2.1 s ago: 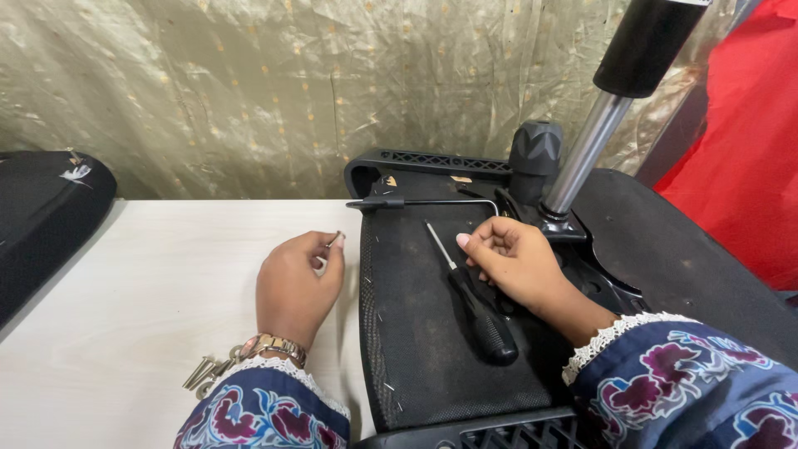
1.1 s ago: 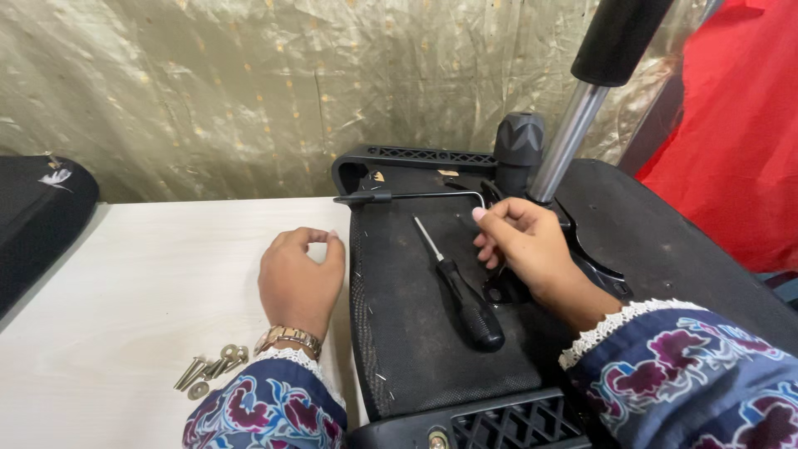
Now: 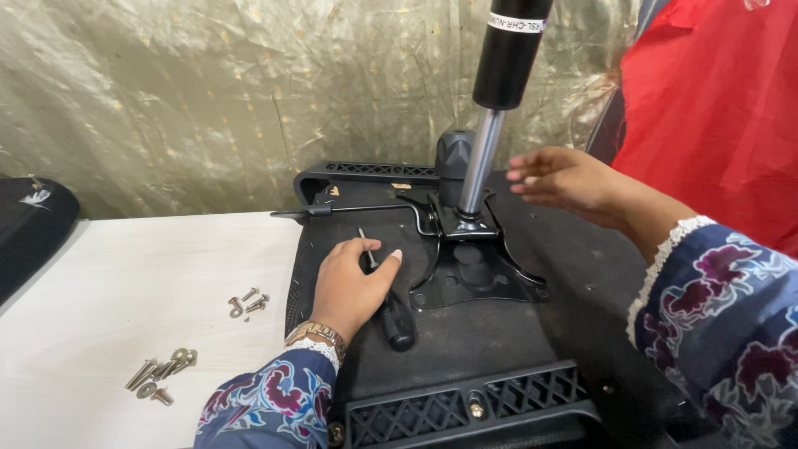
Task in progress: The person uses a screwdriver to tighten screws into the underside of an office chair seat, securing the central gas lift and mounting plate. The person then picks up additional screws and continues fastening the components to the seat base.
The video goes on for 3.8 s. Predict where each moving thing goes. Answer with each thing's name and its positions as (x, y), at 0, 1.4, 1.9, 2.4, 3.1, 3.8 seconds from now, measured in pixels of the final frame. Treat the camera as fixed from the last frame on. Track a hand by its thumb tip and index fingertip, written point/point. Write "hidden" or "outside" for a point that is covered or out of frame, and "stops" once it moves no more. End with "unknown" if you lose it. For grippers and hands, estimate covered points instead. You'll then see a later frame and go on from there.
gas lift with black mounting plate: (474, 187) (480, 187) (497, 197) stops
left hand: (394, 257)/(374, 248) (393, 279)/(394, 271) (387, 276)/(390, 268) (391, 268)/(386, 265) (504, 312)/(440, 288) (509, 324)/(492, 300)
right hand: (527, 181)/(513, 166) (475, 113)/(471, 94) (483, 116)/(500, 99) (482, 111)/(502, 96) (483, 121)/(505, 101) (502, 151)/(497, 124)

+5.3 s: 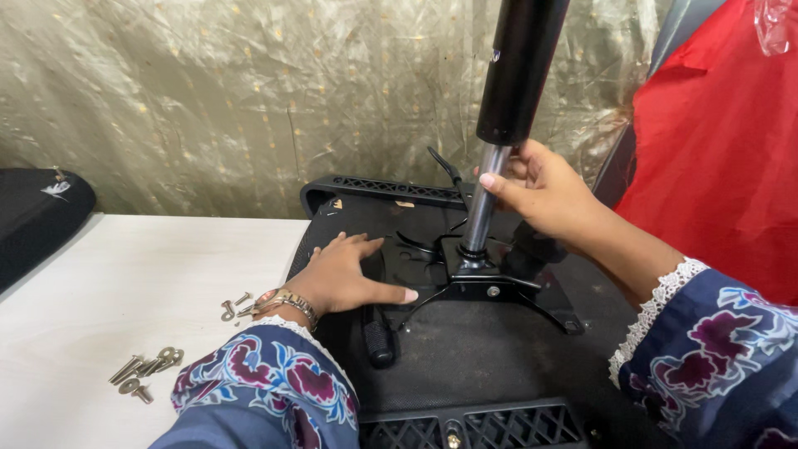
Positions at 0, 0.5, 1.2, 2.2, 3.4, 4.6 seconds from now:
left hand: (407, 299)/(378, 245) (377, 293)/(381, 268) (375, 303)/(385, 273) (372, 295)/(383, 272) unknown
right hand: (486, 179)/(485, 151) (483, 178)/(491, 151) (483, 169)/(487, 156) (458, 160)/(473, 171) (456, 152)/(471, 164) (575, 217)/(568, 200)

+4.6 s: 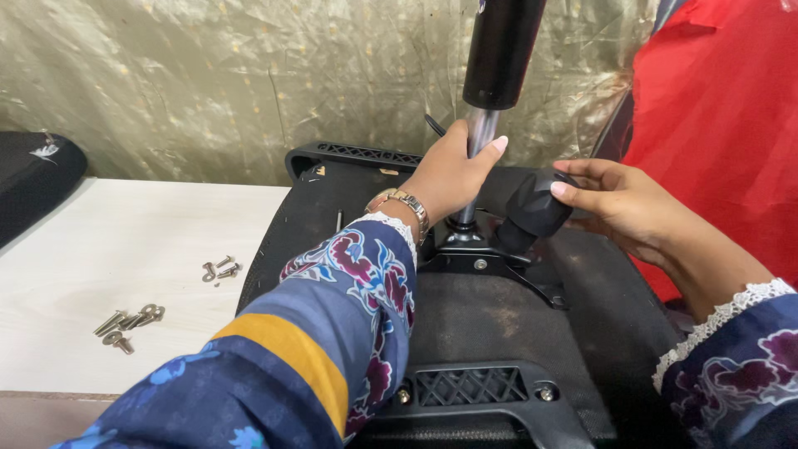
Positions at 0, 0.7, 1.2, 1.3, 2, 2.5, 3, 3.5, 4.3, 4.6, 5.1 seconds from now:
left hand: (503, 141)/(485, 132) (498, 140)/(482, 122) (495, 142)/(477, 127) (495, 142)/(476, 128) (414, 150)/(410, 152) (373, 248)/(368, 237) (383, 255)/(371, 211) (386, 261)/(371, 207) stops
right hand: (556, 185)/(553, 169) (557, 186)/(552, 172) (554, 183)/(547, 168) (554, 182)/(545, 167) (579, 180)/(559, 179) (519, 229)/(531, 224) (506, 242)/(533, 237) (512, 243)/(534, 231) stops

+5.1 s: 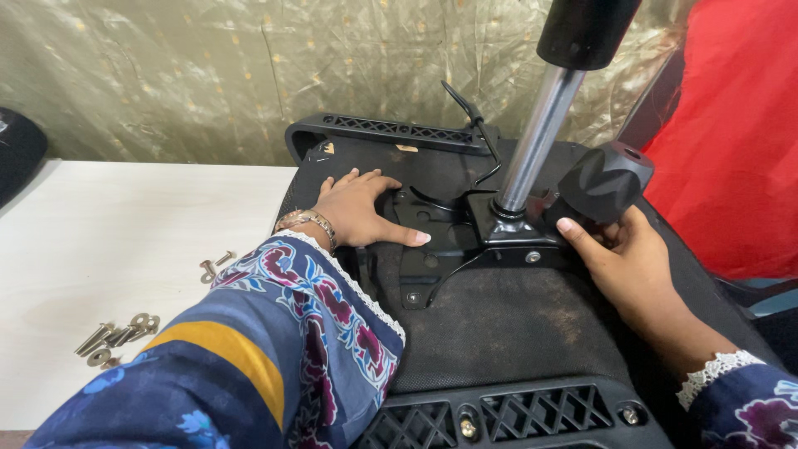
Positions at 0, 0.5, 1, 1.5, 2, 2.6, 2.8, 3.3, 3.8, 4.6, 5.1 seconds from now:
gas lift with black mounting plate: (521, 178) (517, 179) (531, 172) (525, 172) (520, 174) (524, 174) (527, 174) (532, 176) (532, 175) (518, 171) (546, 167)
left hand: (422, 246)/(395, 186) (424, 247)/(393, 184) (587, 152)/(548, 117) (568, 136)/(545, 132) (563, 138)/(540, 138) (565, 139)/(541, 141) (566, 142)/(544, 141) (570, 148)/(549, 145) (569, 147)/(549, 145) (355, 185)/(346, 185) (273, 206)/(275, 194)
right hand: (568, 225)/(583, 209) (614, 229)/(609, 205) (603, 236)/(611, 207) (612, 217)/(607, 189) (626, 198)/(601, 164) (633, 177)/(605, 155) (593, 201)/(584, 190) (569, 208)/(561, 197) (574, 209)/(567, 199) (606, 264)/(609, 262) (482, 256)/(476, 239)

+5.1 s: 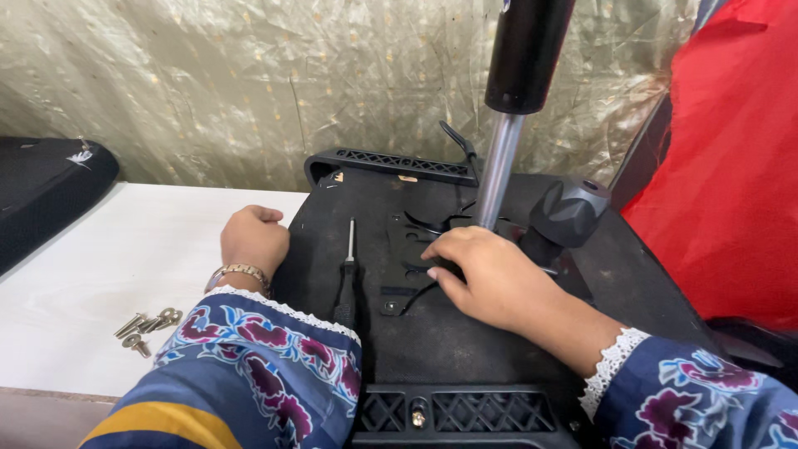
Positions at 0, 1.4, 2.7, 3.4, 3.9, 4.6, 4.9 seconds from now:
gas lift with black mounting plate: (490, 200) (463, 208) (465, 210) (460, 210) (463, 204) stops
short silver screw: hidden (201, 276) hidden hidden (370, 232) (387, 201) (386, 209)
silver washer: (231, 283) (231, 283) (235, 292) hidden hidden (383, 212) (382, 208)
left hand: (275, 227)/(279, 217) (207, 264)/(210, 267) (242, 295)/(233, 292) (256, 222)/(257, 223) (380, 202)/(396, 212) (386, 211)/(393, 208) (384, 209)/(392, 205)
right hand: (436, 276)/(434, 260) (414, 290)/(408, 283) (415, 287)/(411, 283) (410, 287)/(408, 280) (379, 241)/(388, 227) (400, 214)/(404, 196) (402, 216)/(403, 202)

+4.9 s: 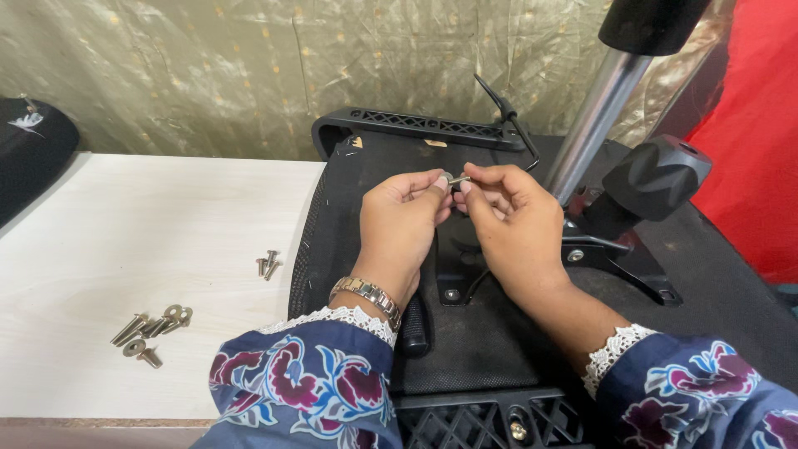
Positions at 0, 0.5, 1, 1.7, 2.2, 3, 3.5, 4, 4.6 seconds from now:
short silver screw: (459, 180) (463, 180) (457, 183) (455, 181) (448, 163) (436, 183) (435, 185) (435, 185) hidden
silver washer: (445, 178) (446, 179) (448, 180) (452, 182) (453, 158) (436, 185) (435, 188) (435, 188) hidden
left hand: (442, 180)/(446, 174) (443, 180)/(445, 175) (446, 186)/(448, 175) (451, 183)/(459, 171) (416, 185)/(415, 165) (465, 237)/(430, 228) (466, 232)/(429, 227) (466, 229)/(430, 226) (436, 230)/(428, 207)
right hand: (468, 188)/(466, 171) (469, 187)/(471, 172) (462, 193)/(466, 178) (460, 194)/(457, 171) (455, 165)/(457, 155) (436, 184)/(438, 175) (437, 180)/(440, 174) (434, 185)/(431, 169) (429, 187)/(439, 177)

